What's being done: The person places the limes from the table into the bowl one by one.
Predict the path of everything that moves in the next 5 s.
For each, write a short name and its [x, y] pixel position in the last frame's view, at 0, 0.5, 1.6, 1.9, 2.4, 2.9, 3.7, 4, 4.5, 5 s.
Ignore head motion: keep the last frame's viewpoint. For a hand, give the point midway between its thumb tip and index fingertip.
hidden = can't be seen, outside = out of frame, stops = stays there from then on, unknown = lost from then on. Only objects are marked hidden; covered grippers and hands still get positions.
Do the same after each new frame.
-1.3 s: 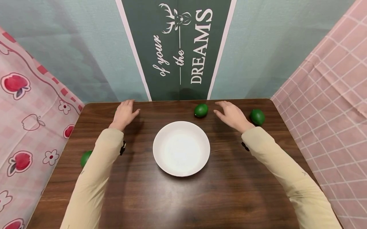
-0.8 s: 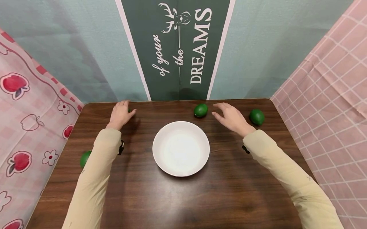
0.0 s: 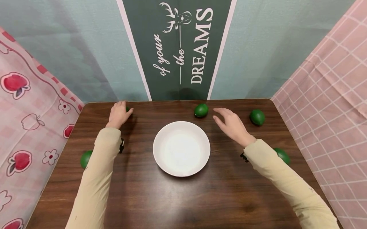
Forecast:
green lime: [123, 112] [123, 112] [125, 112] [125, 112] [125, 113] [126, 115] [127, 117] [127, 117] [130, 116] [135, 116]
left hand: [130, 105] [130, 106] [130, 108] [130, 108] [129, 110] [130, 112] [131, 115] [131, 116] [135, 115] [140, 116]
right hand: [218, 113] [217, 118] [210, 129] [209, 131] [208, 133] stops

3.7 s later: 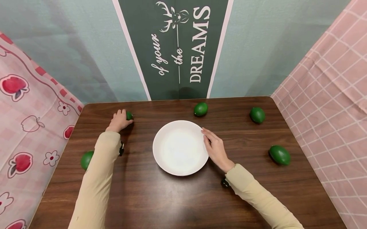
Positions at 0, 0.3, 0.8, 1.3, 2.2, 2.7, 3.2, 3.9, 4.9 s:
green lime: [126, 117] [127, 117] [130, 116] [134, 116] [140, 116] [144, 116] [149, 118] [157, 122] [166, 125]
left hand: [130, 115] [131, 116] [134, 116] [139, 116] [146, 116] [150, 117] [156, 119] [164, 124] [175, 127]

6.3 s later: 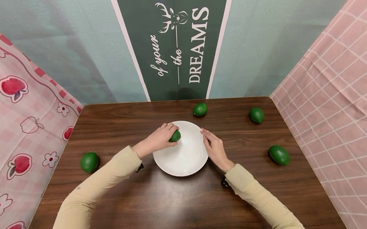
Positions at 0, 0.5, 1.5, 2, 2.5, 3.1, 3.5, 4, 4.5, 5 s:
green lime: [173, 135] [175, 140] [176, 144] stops
left hand: [181, 138] [182, 143] [184, 147] [185, 145] [184, 142] [180, 138] [175, 137] [168, 137] [161, 135] [154, 134]

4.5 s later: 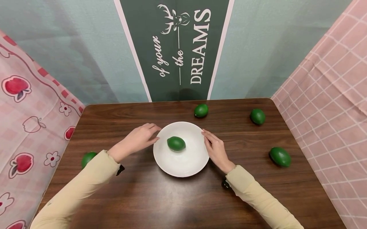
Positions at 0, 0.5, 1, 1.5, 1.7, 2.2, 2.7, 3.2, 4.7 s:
left hand: [163, 135] [155, 134] [146, 133] [136, 133] [133, 133] [124, 136] [114, 139] [106, 140] [97, 157]

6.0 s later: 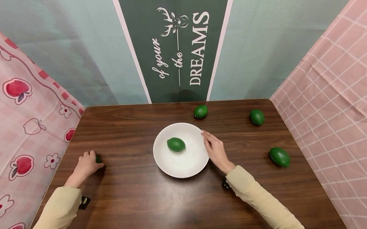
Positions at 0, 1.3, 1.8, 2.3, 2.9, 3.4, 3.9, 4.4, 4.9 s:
green lime: [93, 162] [108, 153] [115, 151] [120, 150] [125, 148] [131, 147] [137, 147] [145, 146] [154, 147]
left hand: [98, 162] [115, 153] [124, 151] [129, 151] [135, 149] [142, 148] [147, 148] [156, 147] [164, 148]

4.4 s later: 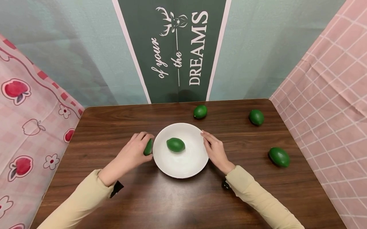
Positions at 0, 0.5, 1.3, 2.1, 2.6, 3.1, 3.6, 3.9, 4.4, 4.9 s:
green lime: [144, 147] [153, 148] [164, 151] [178, 155] [188, 157] stops
left hand: [155, 147] [164, 148] [174, 152] [179, 156] [177, 151] [175, 142] [170, 137] [166, 134] stops

